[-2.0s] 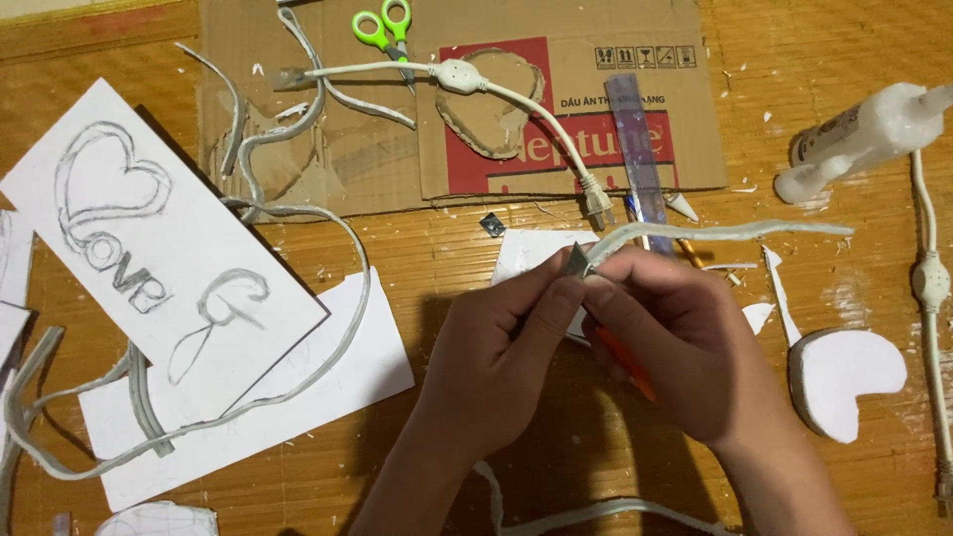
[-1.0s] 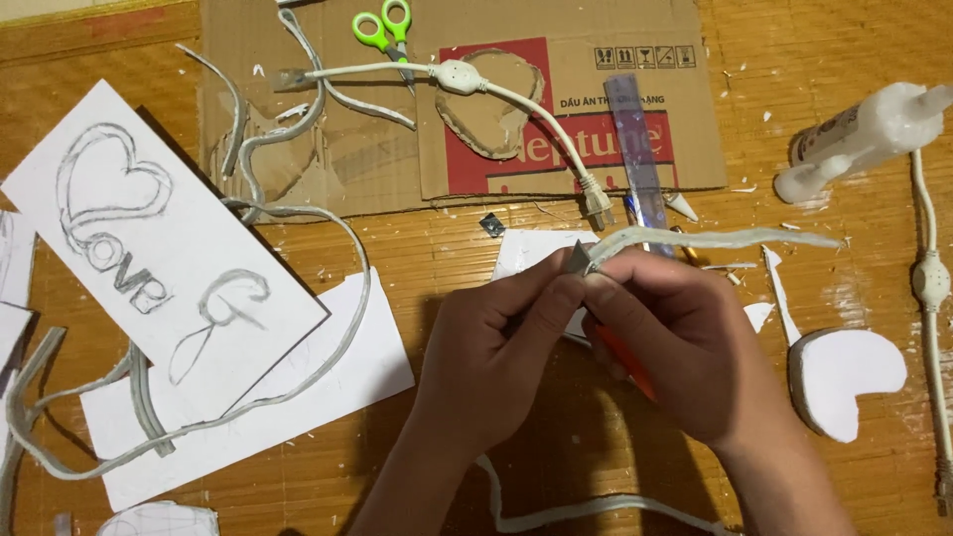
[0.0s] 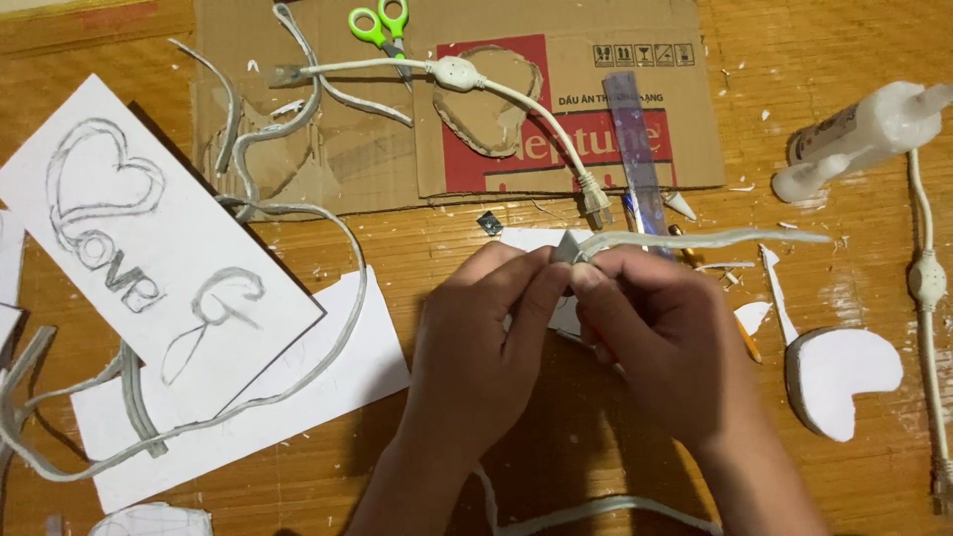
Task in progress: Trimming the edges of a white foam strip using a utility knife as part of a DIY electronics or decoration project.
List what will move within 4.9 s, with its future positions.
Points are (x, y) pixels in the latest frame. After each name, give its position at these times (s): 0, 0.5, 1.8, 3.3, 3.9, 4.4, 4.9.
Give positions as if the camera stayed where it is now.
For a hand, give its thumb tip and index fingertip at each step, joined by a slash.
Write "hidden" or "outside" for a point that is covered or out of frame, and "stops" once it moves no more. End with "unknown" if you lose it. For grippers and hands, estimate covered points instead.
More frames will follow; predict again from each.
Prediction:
orange utility knife: (590, 320) (591, 322) (590, 325) (604, 341) (611, 345) stops
left hand: (557, 276)/(554, 264) (559, 284)/(574, 280) (563, 286)/(582, 252) (569, 296)/(596, 258) (576, 285)/(590, 247) (569, 288)/(575, 249) (573, 286)/(574, 245)
right hand: (585, 280)/(565, 302) (587, 284)/(570, 312) (583, 287)/(562, 312) (586, 295)/(564, 325) (587, 288)/(561, 311) (590, 288)/(565, 314) (588, 286)/(563, 305)

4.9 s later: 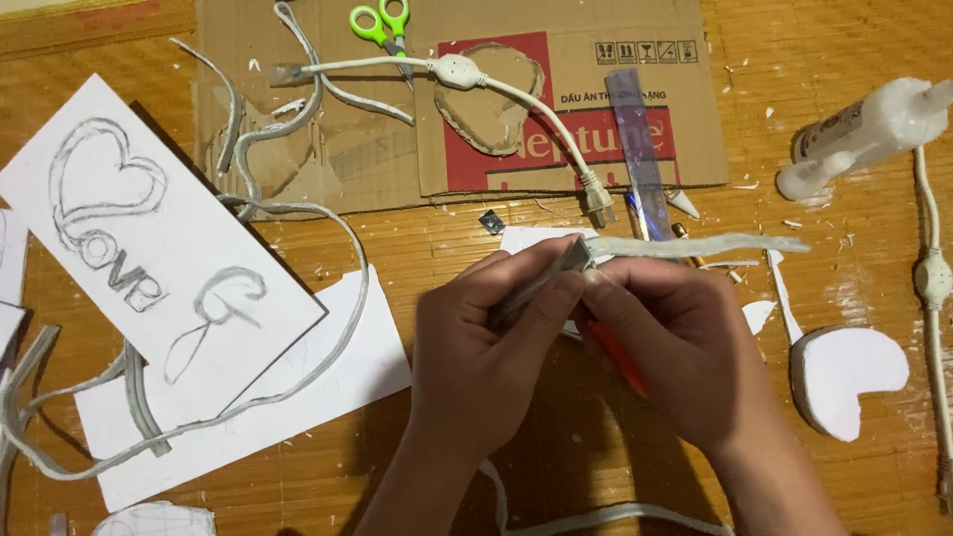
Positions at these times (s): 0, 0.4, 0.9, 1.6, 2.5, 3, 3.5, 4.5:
orange utility knife: (614, 348) (617, 346) (610, 304) (573, 333) (586, 334) (572, 338) (554, 360) (578, 426)
long white foam strip: (610, 246) (614, 244) (548, 246) (545, 257) (537, 260) (538, 269) (539, 263) (526, 290)
left hand: (574, 287)/(575, 246) (576, 280)/(572, 249) (551, 290)/(525, 249) (543, 275)/(533, 278) (513, 273)/(503, 299) (514, 312)/(506, 314) (513, 304)/(511, 284) (527, 306)/(514, 296)
right hand: (589, 287)/(563, 306) (594, 280)/(568, 303) (569, 290)/(568, 286) (547, 344)/(540, 339) (553, 330)/(560, 347) (539, 328)/(567, 311) (535, 356)/(535, 361) (526, 336)/(527, 364)

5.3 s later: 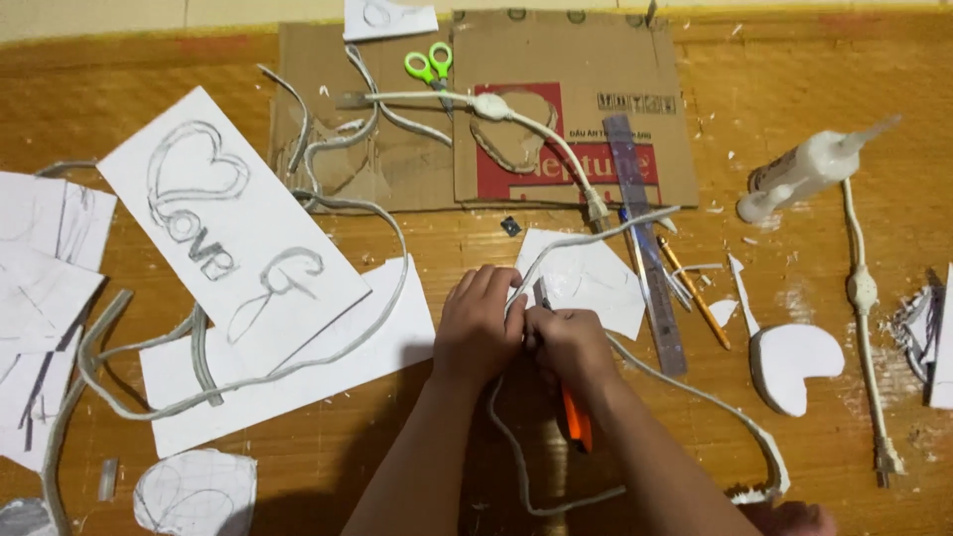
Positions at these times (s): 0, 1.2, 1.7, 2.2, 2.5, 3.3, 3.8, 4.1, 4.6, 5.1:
orange utility knife: (567, 396) (628, 353) (716, 435) (665, 375) (634, 356) (594, 297) (605, 296) stops
long white foam strip: (529, 277) (572, 263) (597, 286) (589, 276) (587, 267) (559, 233) (571, 242) (574, 240) stops
left hand: (529, 292)/(519, 283) (551, 317)/(566, 282) (569, 323)/(591, 271) (568, 325)/(583, 276) (560, 310)/(591, 275) (547, 281)/(560, 217) (554, 283)/(568, 235) (548, 283)/(571, 229) stops
right hand: (530, 321)/(527, 344) (612, 390)/(603, 323) (678, 445)/(674, 346) (630, 411)/(648, 304) (600, 365)/(593, 307) (565, 305)/(537, 264) (565, 299)/(543, 268) (569, 305)/(542, 270) (574, 310)/(550, 279) (575, 306)/(548, 277)

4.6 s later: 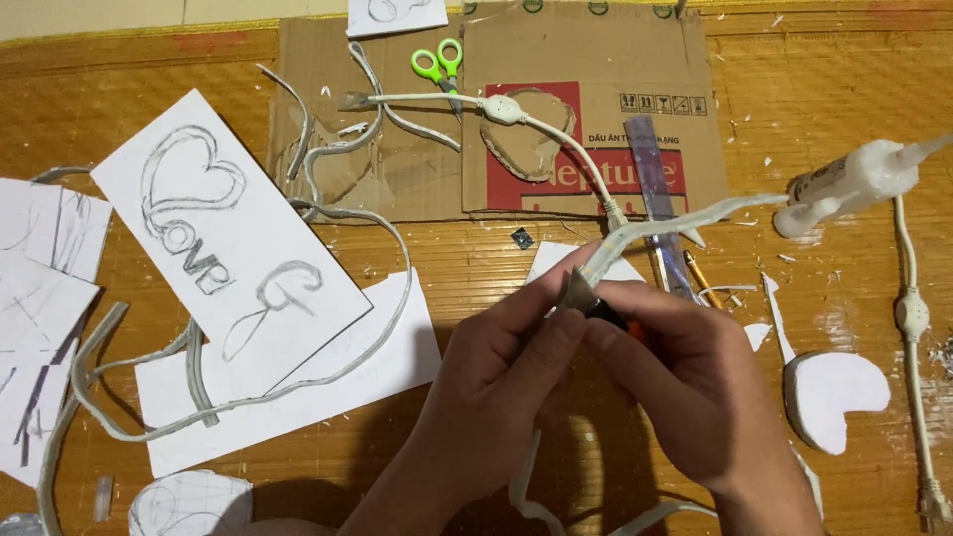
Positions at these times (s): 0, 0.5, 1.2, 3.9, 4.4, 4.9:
orange utility knife: (633, 329) (633, 327) (631, 323) (552, 339) (550, 345) (547, 348)
long white foam strip: (599, 264) (602, 263) (601, 262) (506, 341) stops
right hand: (596, 341)/(569, 305) (597, 337)/(567, 303) (594, 334)/(567, 297) (541, 381)/(526, 321) (541, 382)/(526, 327) (545, 388)/(526, 337)

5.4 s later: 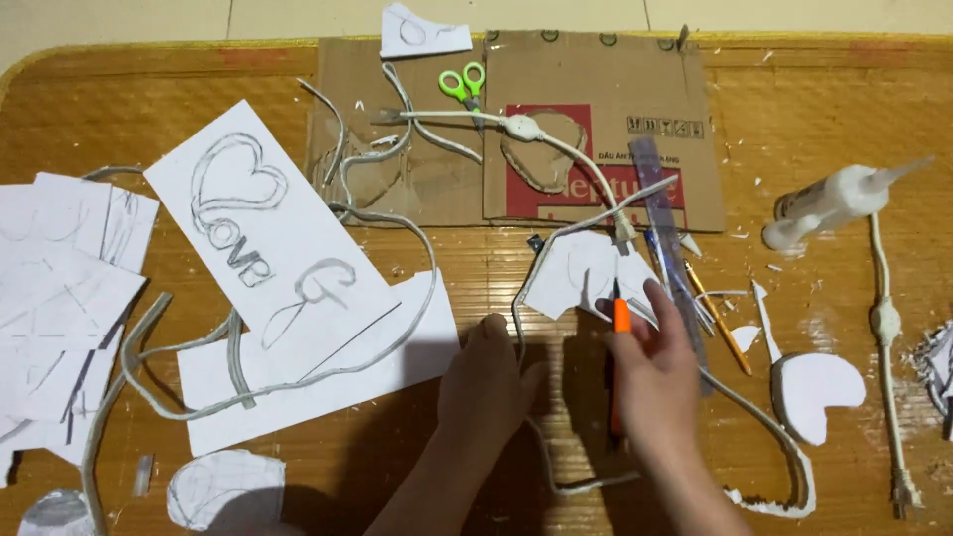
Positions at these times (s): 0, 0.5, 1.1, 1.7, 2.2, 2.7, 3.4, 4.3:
orange utility knife: (619, 328) (618, 308) (589, 314) (592, 314) (593, 315) (592, 314) (590, 311) (586, 308)
long white foam strip: (518, 310) (536, 263) (558, 250) (562, 242) (563, 250) stops
left hand: (533, 367)/(499, 343) (528, 307)/(543, 277) (534, 300)/(558, 235) (540, 295)/(558, 240) (541, 297)/(564, 247) (539, 294)/(563, 250) (542, 293)/(557, 257) (538, 290)/(555, 258)
right hand: (612, 349)/(644, 286) (604, 306)/(594, 267) (561, 313)/(554, 276) (554, 304)/(549, 268) (555, 302)/(555, 269) (555, 299)/(557, 268) (556, 300)/(546, 281) (553, 297)/(538, 290)

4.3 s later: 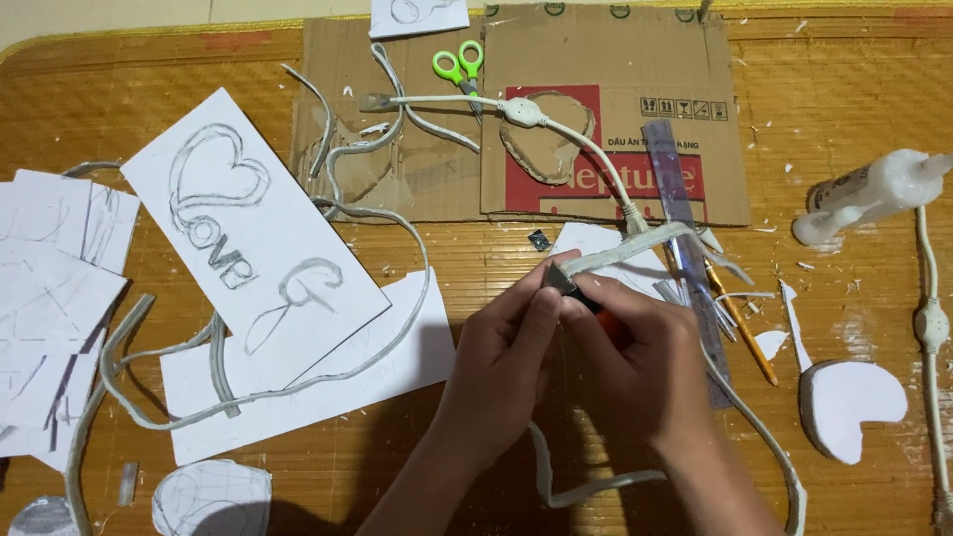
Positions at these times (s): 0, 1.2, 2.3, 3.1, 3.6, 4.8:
orange utility knife: (606, 322) (584, 316) (591, 326) (587, 325) (586, 321) (579, 317)
long white foam strip: (584, 264) (564, 265) (566, 278) (565, 277) (566, 272) (565, 267)
left hand: (550, 301)/(571, 260) (536, 297)/(563, 259) (538, 305)/(563, 277) (535, 304)/(560, 305) (535, 299)/(562, 287) (527, 286)/(560, 309)
right hand: (567, 309)/(551, 299) (557, 308)/(538, 303) (557, 318)/(539, 316) (555, 315)/(543, 319) (554, 310)/(536, 298) (548, 290)/(535, 325)

